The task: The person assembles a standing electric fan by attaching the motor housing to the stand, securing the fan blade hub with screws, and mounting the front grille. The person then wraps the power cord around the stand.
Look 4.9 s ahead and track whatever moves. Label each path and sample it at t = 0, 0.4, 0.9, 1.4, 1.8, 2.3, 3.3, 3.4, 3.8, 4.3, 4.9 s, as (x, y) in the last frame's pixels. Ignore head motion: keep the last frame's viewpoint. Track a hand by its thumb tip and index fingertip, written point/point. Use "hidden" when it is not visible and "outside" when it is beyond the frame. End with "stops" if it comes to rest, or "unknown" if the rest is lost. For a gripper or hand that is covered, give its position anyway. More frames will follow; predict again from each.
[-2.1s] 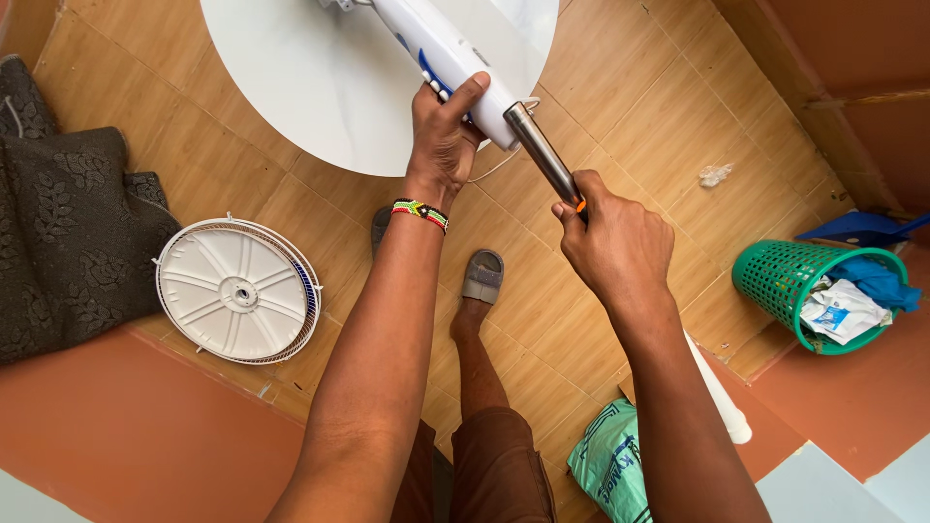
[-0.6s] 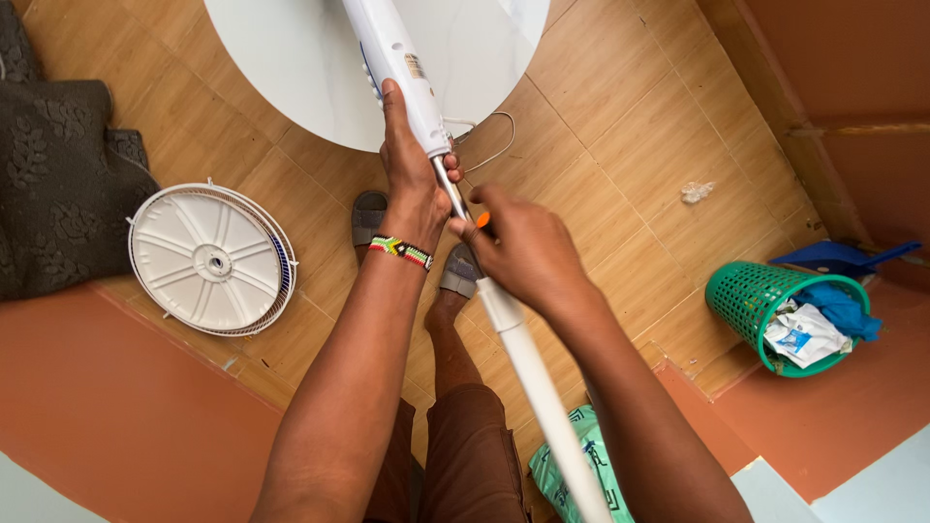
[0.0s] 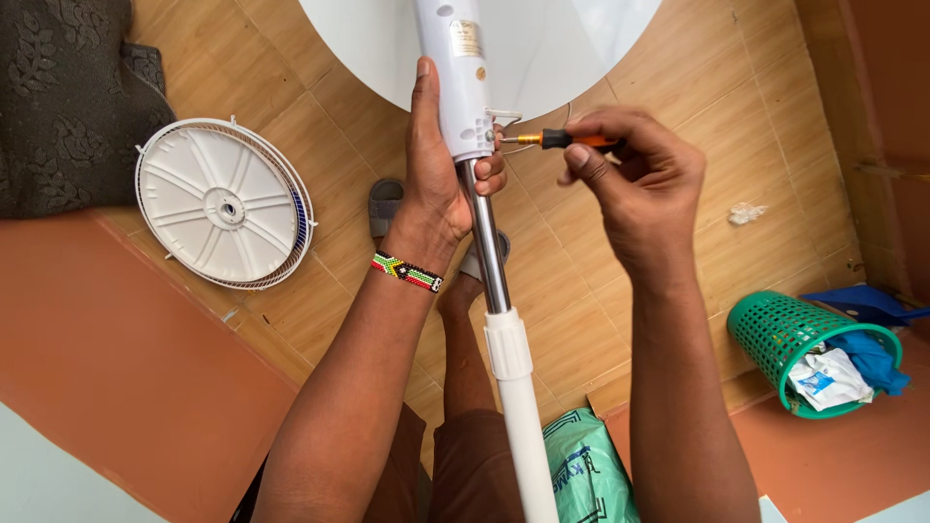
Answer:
white fan stand with motor housing: (466, 131) (466, 138) (468, 142) (467, 142) (467, 139) (464, 136) (474, 136) (481, 137) (482, 140) (487, 136) (486, 132)
black and orange screwdriver: (559, 139) (557, 118) (550, 120) (539, 115) (542, 133) (537, 120) (546, 132) (546, 125) (555, 128) stops
left hand: (415, 63)/(487, 109) (408, 78)/(483, 128) (411, 83)/(486, 123) (412, 83)/(486, 122) (416, 86)/(486, 122) (415, 82)/(480, 114) (439, 80)/(494, 114) (444, 82)/(496, 119) (443, 77)/(495, 119) (451, 81)/(494, 122) (450, 83)/(492, 117)
right hand: (566, 143)/(575, 119) (562, 132)/(574, 109) (548, 125)/(566, 102) (581, 90)/(561, 65) (571, 86)/(587, 148) (566, 111)/(559, 96) (572, 86)/(579, 126) (564, 99)/(564, 82) (582, 111)/(580, 104) (586, 88)/(576, 122) (591, 106)/(585, 115)

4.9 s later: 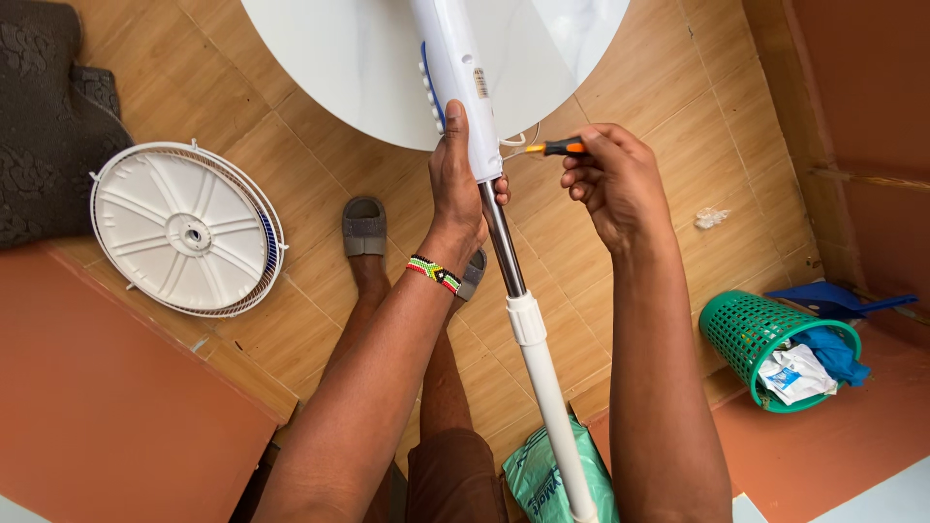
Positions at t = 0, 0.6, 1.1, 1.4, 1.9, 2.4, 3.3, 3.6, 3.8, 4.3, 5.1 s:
white fan stand with motor housing: (484, 154) (498, 150) (514, 139) (508, 136) (534, 120) (510, 121) (512, 132) (521, 124) (525, 121) (505, 111) (521, 122)
black and orange screwdriver: (555, 147) (505, 4) (511, 25) (511, 25) (511, 25) (511, 25) (511, 25) (511, 25) (511, 25) hidden hidden
left hand: (450, 108)/(489, 139) (473, 103)/(505, 130) (476, 96)/(516, 112) (478, 105)/(510, 110) (601, 269)/(601, 232) (612, 225)/(582, 221) (602, 236)/(582, 246) (580, 238)/(571, 236) (584, 217)/(577, 214) (487, 73)/(503, 99) (518, 103)/(523, 119)
right hand: (585, 131)/(580, 139) (510, 33)/(525, 10) (559, 87)/(570, 68) (579, 288)/(597, 263) (587, 310)/(608, 288) (589, 301)/(604, 293) (586, 298)/(605, 288) (587, 302)/(608, 289) (592, 301)/(617, 277) (589, 311)/(609, 309) (549, 216)/(572, 236)

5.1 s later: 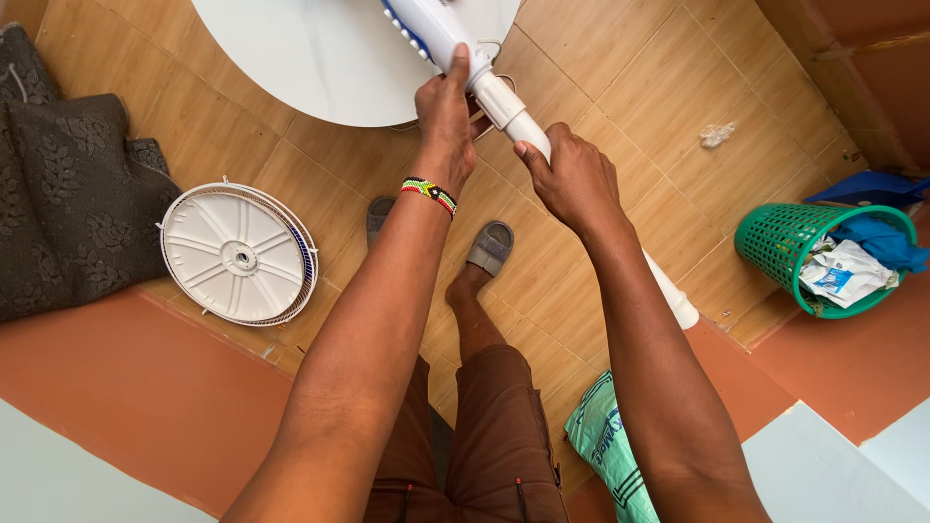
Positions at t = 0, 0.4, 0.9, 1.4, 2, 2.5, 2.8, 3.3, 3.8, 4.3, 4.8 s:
white fan stand with motor housing: (469, 64) (469, 54) (467, 50) (474, 45) (478, 47) (467, 49) (469, 36) (462, 47) (469, 38) (472, 58) (470, 64)
left hand: (463, 48)/(478, 68) (476, 125)/(468, 123) (503, 90)/(524, 85) (438, 16)/(476, 42) (517, 84)/(516, 91) (513, 77)/(501, 76) (510, 30)/(510, 48) (513, 47)/(497, 61) (507, 57)/(506, 59) (513, 82)/(505, 113) (467, 112)/(460, 141)
right hand: (515, 143)/(548, 161) (517, 138)/(551, 155) (515, 158)/(547, 150) (523, 147)/(555, 145) (519, 135)/(553, 133) (517, 141)/(550, 134) (516, 142)/(552, 137) (536, 167)/(549, 138) (538, 158)/(549, 120) (527, 157)/(547, 123) (531, 134)/(546, 93)

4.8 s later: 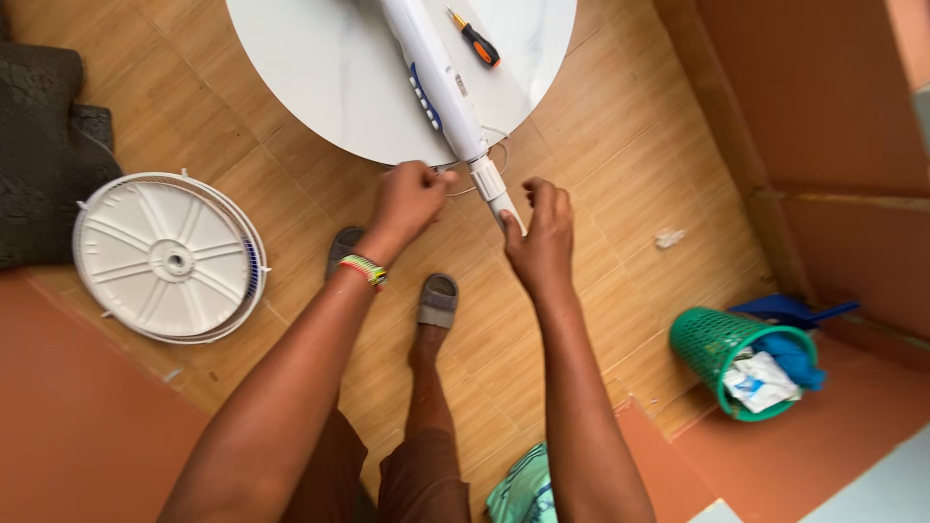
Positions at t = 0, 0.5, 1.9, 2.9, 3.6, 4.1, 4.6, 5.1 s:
white fan stand with motor housing: (466, 139) (316, 234) (316, 234) (316, 234) (413, 280) (383, 238) (401, 247) (374, 245)
round white fan base: (167, 259) (167, 259) (30, 261) outside outside outside outside outside
white plastic lock nut: (174, 260) (174, 260) (77, 256) outside outside outside outside outside
left hand: (452, 174)/(437, 196) (175, 272)/(178, 276) outside (214, 457)/(227, 447) (478, 389)/(440, 371) (487, 395)/(484, 388) (521, 430)/(518, 422) (509, 439)/(501, 430)
right hand: (501, 213)/(524, 185) (202, 287)/(174, 253) (32, 278)/(6, 234) outside outside outside outside outside

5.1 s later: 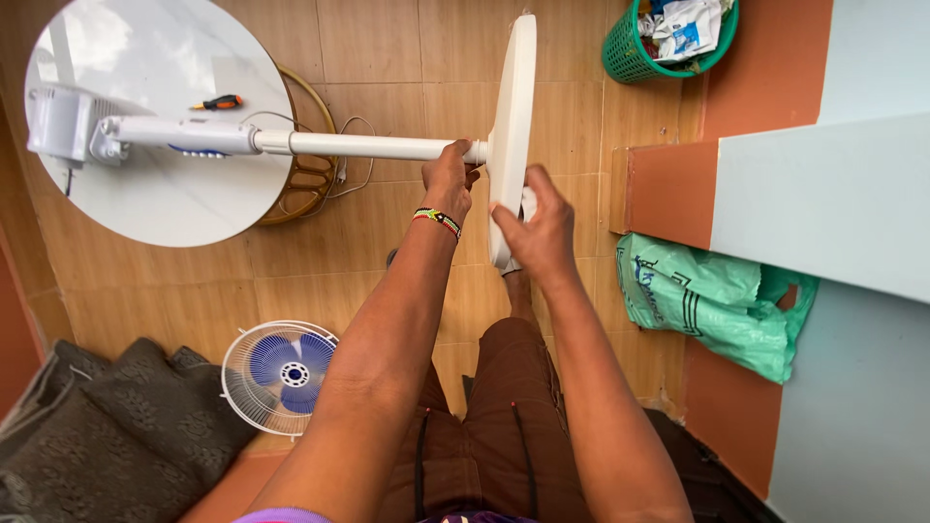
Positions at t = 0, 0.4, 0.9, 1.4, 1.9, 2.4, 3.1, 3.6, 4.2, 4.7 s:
white fan stand with motor housing: (244, 139) (241, 136) (243, 139) (232, 143) (230, 151) (230, 113) (244, 122) stops
round white fan base: (511, 142) (503, 144) (493, 125) (496, 126) (483, 163) (489, 109) (479, 96) stops
white plastic lock nut: (527, 203) (527, 182) (504, 226) (474, 222) (546, 197) (501, 121) (484, 104) (477, 103) (487, 91) (488, 103)
left hand: (467, 136)/(467, 144) (466, 138)/(465, 143) (464, 117)/(461, 143) (472, 131)/(503, 49) (429, 137)/(432, 59) (390, 101)/(369, 28) (378, 105)/(351, 40) (388, 107)/(363, 43) (397, 97)/(374, 34) (389, 103)/(362, 36)
right hand: (495, 205)/(508, 182) (492, 190)/(507, 168) (479, 228)/(493, 214) (460, 222)/(470, 194) (557, 203)/(547, 150) (496, 162)/(503, 99) (495, 137)/(470, 108) (488, 53)/(498, 124) (477, 99)/(490, 73) (505, 147)/(493, 92)

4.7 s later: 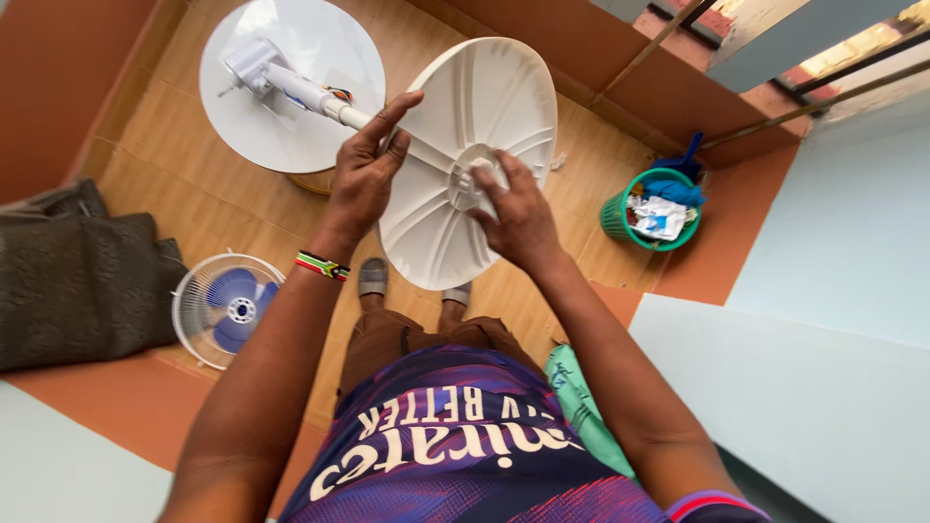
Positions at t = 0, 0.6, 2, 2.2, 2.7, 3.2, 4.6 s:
round white fan base: (468, 166) (469, 168) (470, 161) (470, 157) (472, 161) (478, 157) (490, 155)
white plastic lock nut: (477, 179) (477, 179) (477, 168) (480, 165) (477, 170) (485, 165) (494, 162)
left hand: (410, 136)/(417, 93) (415, 141)/(422, 102) (413, 125)/(420, 88) (411, 127)/(416, 87) (419, 130)/(424, 94) (423, 122)/(428, 82) (444, 133)/(447, 89)
right hand: (474, 213)/(482, 173) (499, 160)/(504, 180) (492, 148)/(485, 161) (501, 156)/(512, 158) (489, 146)/(484, 163) (475, 195)/(477, 163) (487, 186)/(514, 147)

